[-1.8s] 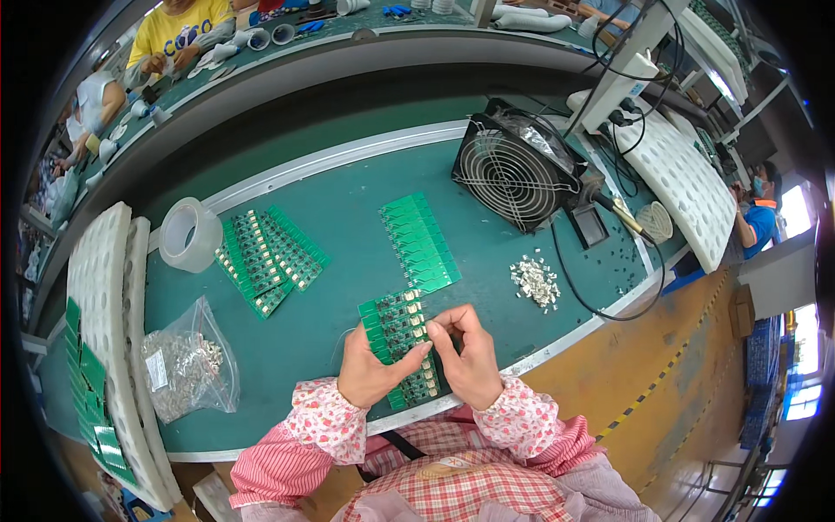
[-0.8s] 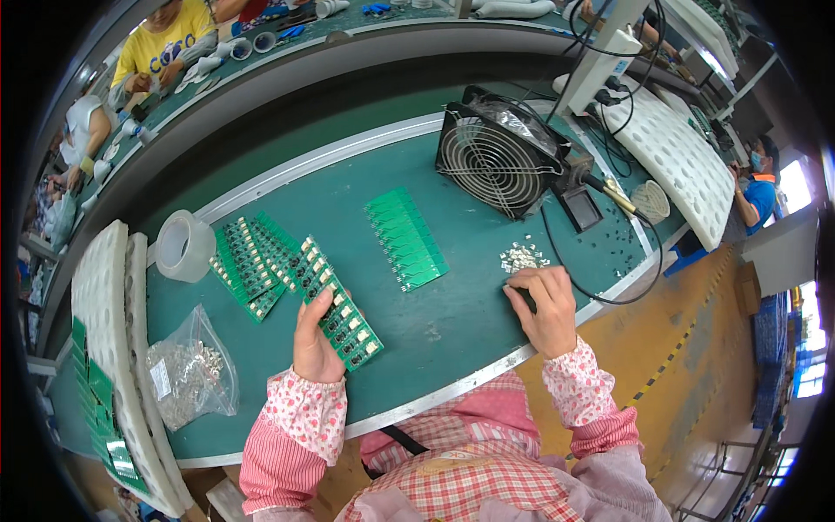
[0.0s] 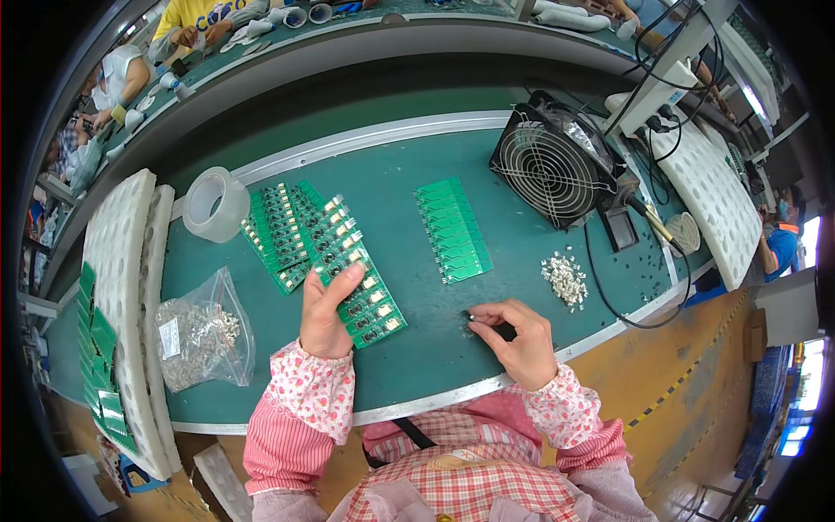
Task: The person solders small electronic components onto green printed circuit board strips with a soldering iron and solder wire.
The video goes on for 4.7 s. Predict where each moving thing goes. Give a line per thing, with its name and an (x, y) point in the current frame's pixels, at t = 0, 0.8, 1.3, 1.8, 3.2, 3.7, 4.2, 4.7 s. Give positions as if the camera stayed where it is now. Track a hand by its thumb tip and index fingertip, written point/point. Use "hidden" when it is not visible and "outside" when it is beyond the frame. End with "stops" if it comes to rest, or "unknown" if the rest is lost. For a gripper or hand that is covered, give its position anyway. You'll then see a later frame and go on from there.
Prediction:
green circuit board strip with connectors: (354, 271) (413, 313) (416, 313) (404, 303) (413, 304) stops
small silver connector: (471, 317) (444, 312) (442, 313) (432, 303) hidden hidden hidden hidden
small silver connector: hidden hidden hidden hidden (513, 299) (514, 289) (517, 279) (464, 311)
left hand: (353, 266)/(351, 248) (439, 329)/(434, 307) (441, 330)/(436, 303) (428, 322)/(420, 294) (435, 321)/(429, 301) stops
right hand: (479, 325)/(479, 314) (451, 312)/(451, 311) (452, 312)/(454, 313) (441, 303)/(448, 296) (527, 308)/(529, 294) (522, 299)/(526, 293) (525, 285)/(529, 282) (472, 315)/(471, 309)

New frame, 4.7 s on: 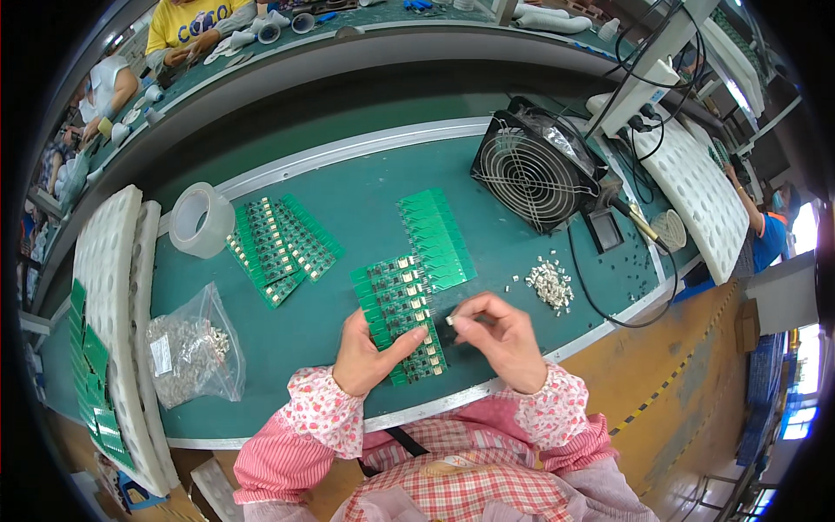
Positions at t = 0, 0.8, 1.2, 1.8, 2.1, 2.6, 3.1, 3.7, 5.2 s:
green circuit board strip with connectors: (399, 317) (395, 322) (398, 320) (408, 313) (392, 296) (393, 298) (396, 300) (400, 303) (398, 295)
small silver connector: (450, 320) (428, 329) (430, 330) hidden hidden hidden hidden hidden hidden
small silver connector: hidden hidden hidden hidden (475, 297) (456, 321) (430, 327) (428, 327) hidden
left hand: (422, 334)/(417, 310) (424, 336)/(416, 315) (426, 341)/(421, 323) (425, 335)/(417, 291) (405, 321)/(398, 282) (417, 332)/(402, 290) (423, 335)/(408, 301) stops
right hand: (459, 323)/(457, 317) (436, 332)/(439, 328) (438, 334)/(439, 328) (520, 302)/(523, 300) (488, 306)/(491, 300) (467, 320)/(470, 316) (439, 326)/(438, 328) (434, 328)/(442, 325) (460, 329)/(459, 326)

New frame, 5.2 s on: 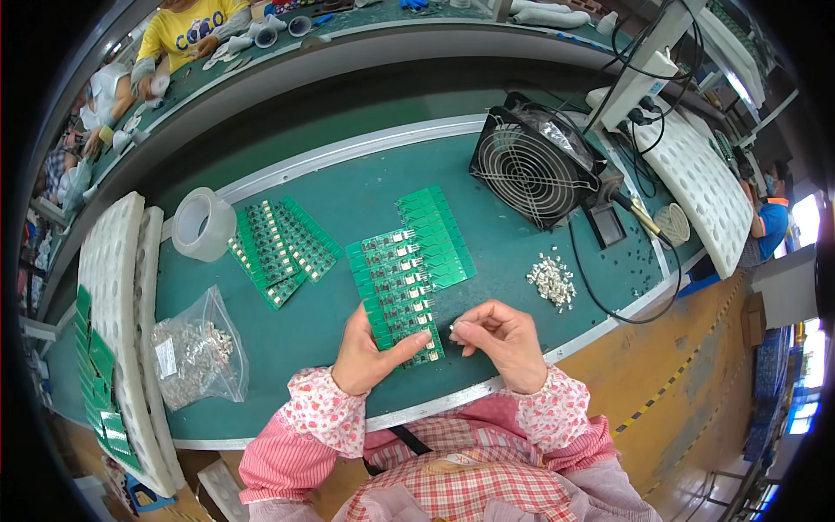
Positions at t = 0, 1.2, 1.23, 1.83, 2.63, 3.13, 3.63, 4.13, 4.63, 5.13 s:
small silver connector: (453, 329) (432, 329) (432, 329) hidden hidden hidden hidden hidden hidden hidden
right hand: (459, 327)/(459, 325) (440, 330)/(444, 324) (439, 329)/(444, 324) (535, 286)/(535, 277) (494, 312)/(502, 306) (488, 310)/(493, 305) (451, 331)/(449, 327) (447, 332)/(444, 328) (447, 331)/(451, 325) (535, 277)/(542, 269)

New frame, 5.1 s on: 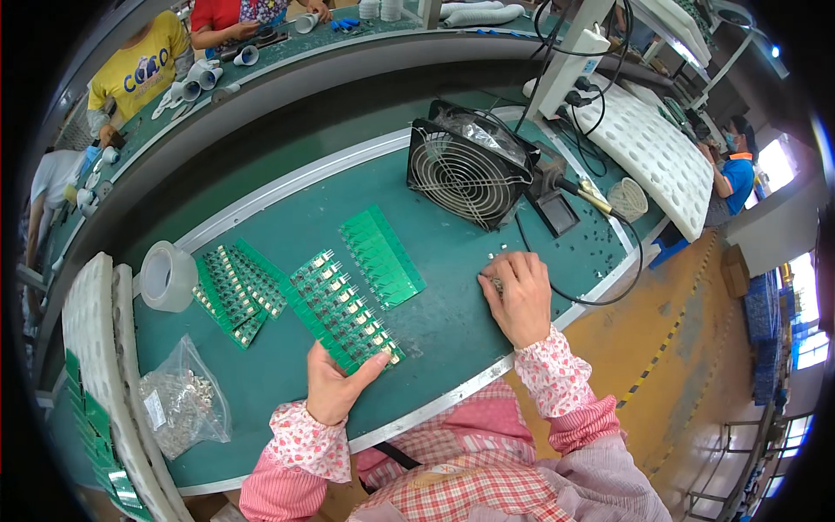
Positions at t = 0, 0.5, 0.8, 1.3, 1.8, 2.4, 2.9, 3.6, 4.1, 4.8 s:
green circuit board strip with connectors: (344, 318) (344, 319) (345, 314) (341, 311) (329, 308) (324, 309) (327, 310) (324, 310) (324, 312) (358, 324)
right hand: (490, 278)/(495, 268) (478, 297)/(483, 292) (492, 293)/(493, 284) (470, 307)/(471, 291) (423, 336)/(424, 329) (399, 338)/(399, 335) (395, 338)/(400, 335) (400, 335)/(402, 330) (394, 344)/(387, 347) (431, 336)/(425, 335)

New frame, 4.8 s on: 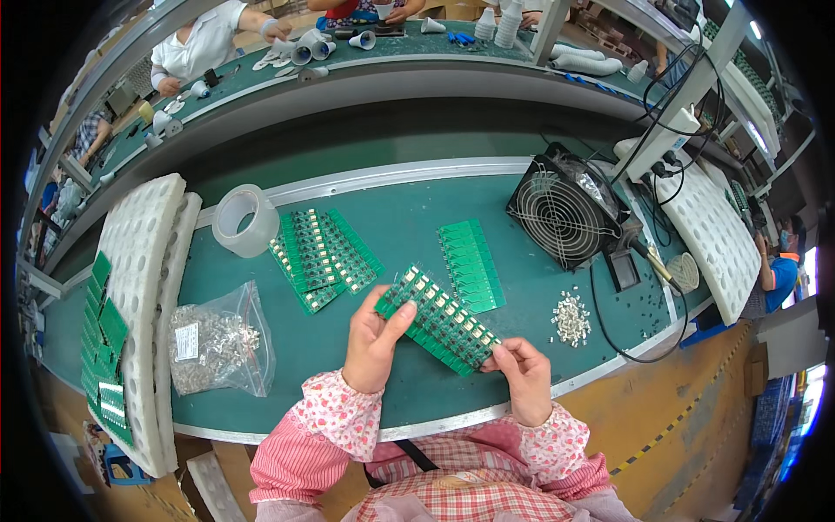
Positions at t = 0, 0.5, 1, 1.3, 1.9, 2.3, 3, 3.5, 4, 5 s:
green circuit board strip with connectors: (437, 321) (464, 337) (479, 346) (484, 358) (484, 369) (483, 368) (480, 386) stops
soldering iron: (654, 262) (654, 262) (654, 262) (654, 262) (654, 262) (654, 262) (654, 262) (654, 262) (654, 262) (587, 396)
thin solder wire: (395, 281) (407, 290) (410, 309) (408, 340) (358, 391) (360, 405) (364, 431) (389, 411) (417, 422) (470, 439)
left hand: (410, 308)/(411, 287) (413, 306)/(424, 305) (424, 330)/(430, 325) (422, 359)/(425, 346) (417, 381)/(428, 372) unknown
right hand: (496, 350)/(490, 348) (526, 345)/(521, 347) (539, 345)/(534, 345) (540, 352)/(539, 346) (537, 366)/(537, 354) (536, 370)/(537, 358) (536, 395)/(533, 377) (533, 405)/(535, 386) (672, 295)/(664, 281) (563, 426)/(572, 403)

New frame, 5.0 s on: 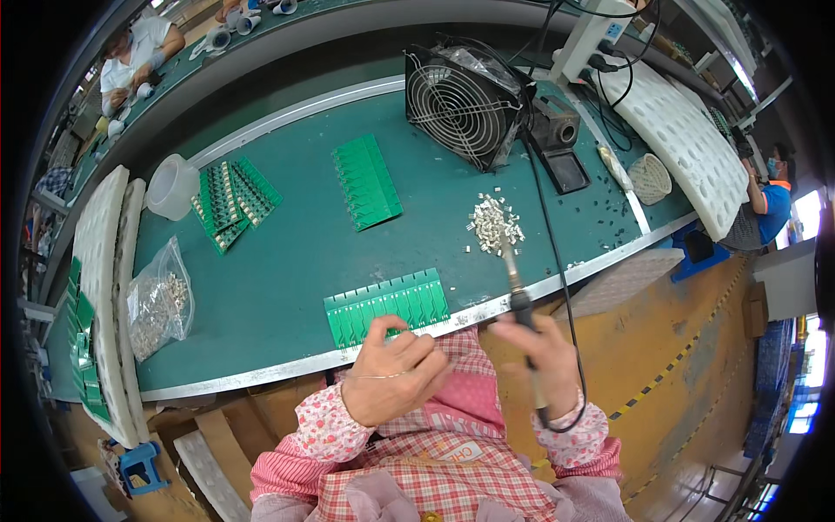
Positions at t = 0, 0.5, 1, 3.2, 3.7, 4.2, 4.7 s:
soldering iron: (523, 320) (514, 321) (531, 351) (518, 344) (519, 347) (522, 349) (507, 351)
thin solder wire: (378, 377) (338, 359) (359, 347) (358, 345) (361, 345) (350, 350) (353, 348)
left hand: (442, 367)/(430, 370) (402, 357)/(392, 361) (420, 346)/(411, 351) (418, 344)/(410, 350) (422, 342)/(413, 344) (408, 347)/(399, 353) (410, 345)/(399, 348)
right hand: (498, 360)/(501, 329) (490, 353)/(497, 330) (521, 345)/(532, 339) (513, 334)/(528, 332) (512, 338)/(528, 336) (523, 342)/(537, 336) (502, 343)/(518, 339)

